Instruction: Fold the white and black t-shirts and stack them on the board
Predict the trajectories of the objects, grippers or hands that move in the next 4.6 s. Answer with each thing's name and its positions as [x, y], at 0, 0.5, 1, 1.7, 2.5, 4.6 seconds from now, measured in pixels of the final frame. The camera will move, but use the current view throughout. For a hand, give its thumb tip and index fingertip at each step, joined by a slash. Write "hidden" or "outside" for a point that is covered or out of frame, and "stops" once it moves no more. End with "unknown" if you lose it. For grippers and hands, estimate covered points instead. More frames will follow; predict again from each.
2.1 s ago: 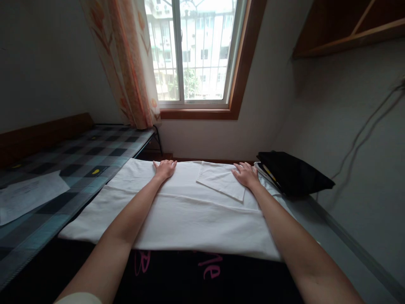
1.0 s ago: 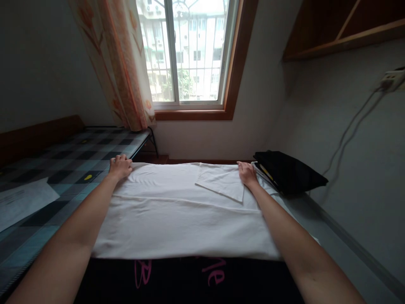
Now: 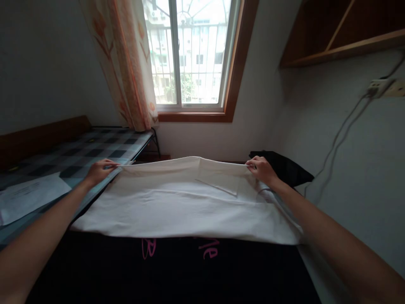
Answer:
white t-shirt: [189, 200] [189, 205] [187, 206] [193, 206] stops
left hand: [118, 166]/[119, 166] [101, 195]/[106, 194] [94, 208]/[101, 205] [187, 211]/[191, 196] [127, 185]/[126, 178] [134, 184]/[130, 182]
right hand: [248, 166]/[245, 167] [265, 196]/[260, 196] [269, 203]/[265, 202] [204, 193]/[207, 181] [243, 191]/[247, 184] [243, 191]/[246, 185]

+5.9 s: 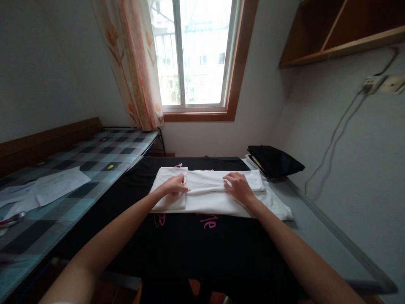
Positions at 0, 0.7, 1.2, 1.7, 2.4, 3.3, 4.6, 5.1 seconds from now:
left hand: [188, 192]/[184, 184] [193, 187]/[192, 182] [176, 167]/[175, 166] [177, 164]/[171, 170] [171, 161]/[166, 166] [169, 172]/[166, 168] [166, 174]/[161, 172] [165, 172]/[161, 173]
right hand: [224, 182]/[221, 180] [198, 190]/[190, 189] [190, 186]/[190, 183] [187, 185]/[185, 180] [192, 185]/[190, 182] [188, 191]/[189, 183] [192, 186]/[190, 183] [191, 185]/[188, 182]

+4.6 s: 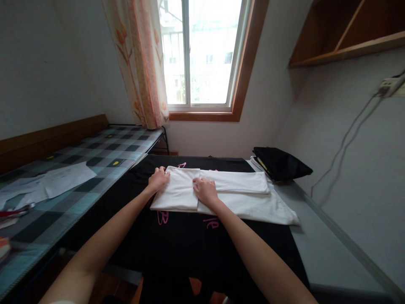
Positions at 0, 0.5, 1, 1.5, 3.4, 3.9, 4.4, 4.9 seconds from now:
white t-shirt: [220, 193] [220, 192] [216, 188] [212, 188] [212, 188] [198, 188] [193, 183] [190, 185]
left hand: [170, 172]/[165, 170] [169, 170]/[165, 171] [173, 170]/[173, 164] [197, 185]/[198, 176] [197, 185]/[197, 177] [198, 186]/[198, 177] [209, 204]/[212, 194] [209, 216]/[214, 208]
right hand: [196, 185]/[194, 182] [194, 184]/[192, 181] [191, 177]/[193, 169] [227, 183]/[229, 175] [255, 181]/[256, 175] [200, 172]/[201, 172] [206, 168]/[206, 165] [205, 166]/[207, 166]

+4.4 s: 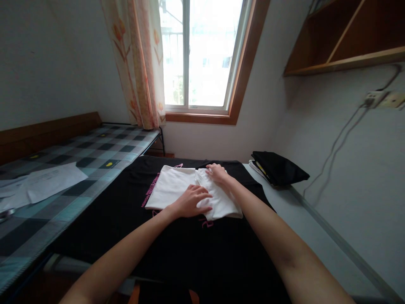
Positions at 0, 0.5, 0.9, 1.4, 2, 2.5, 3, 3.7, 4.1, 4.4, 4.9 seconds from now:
white t-shirt: [193, 187] [189, 190] [189, 188] [190, 185] [194, 190] [208, 186] [219, 191] [196, 190] stops
left hand: [211, 210]/[213, 199] [211, 222]/[216, 214] [208, 211]/[205, 213] [209, 207]/[210, 201] [206, 216]/[210, 192] [193, 183]/[194, 177] [191, 187]/[191, 183] [189, 180]/[183, 170] [187, 177]/[186, 169] [193, 187]/[192, 177] [191, 184]/[189, 178]
right hand: [206, 171]/[206, 168] [204, 170]/[206, 169] [207, 164]/[208, 164] [205, 176]/[205, 170] [223, 181]/[225, 187] [233, 173]/[235, 170] [246, 182]/[247, 179] [199, 190]/[200, 178] [199, 187]/[201, 177] [196, 182]/[197, 174] [208, 178]/[212, 181]

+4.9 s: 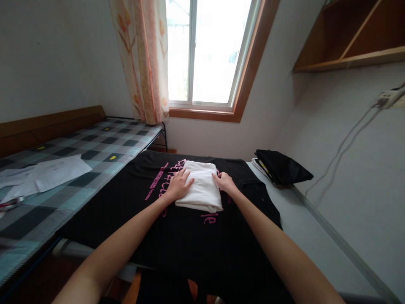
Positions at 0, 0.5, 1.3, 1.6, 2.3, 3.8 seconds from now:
white t-shirt: [199, 186] [198, 184] [223, 178] [222, 178] [224, 182] [224, 182]
left hand: [193, 179]/[192, 173] [188, 175]/[188, 173] [198, 188]/[202, 178] stops
right hand: [210, 175]/[214, 178] [205, 194]/[209, 177] [240, 171]/[239, 172] [229, 179]/[230, 172] [269, 179]/[267, 162] [258, 172]/[262, 167]

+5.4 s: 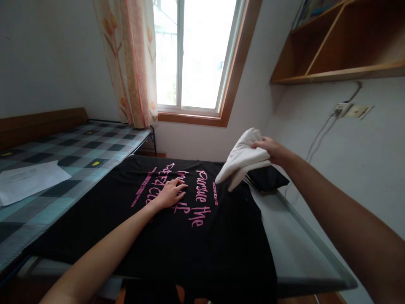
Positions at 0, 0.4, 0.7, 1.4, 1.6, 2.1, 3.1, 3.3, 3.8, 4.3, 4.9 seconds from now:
black t-shirt with pink lettering: [174, 214] [174, 214] [174, 214] [176, 214] [177, 213] [178, 192] [184, 175] [183, 175] [183, 174] [182, 173] [182, 168]
left hand: [185, 192]/[188, 187] [185, 192]/[188, 187] [185, 192]/[188, 186] [185, 194]/[187, 187] [168, 196]/[168, 185] [152, 186]/[149, 176] [161, 164]/[157, 159] [159, 164]/[158, 164] [161, 172]/[161, 167] [142, 182]/[138, 174] [146, 176]/[144, 170]

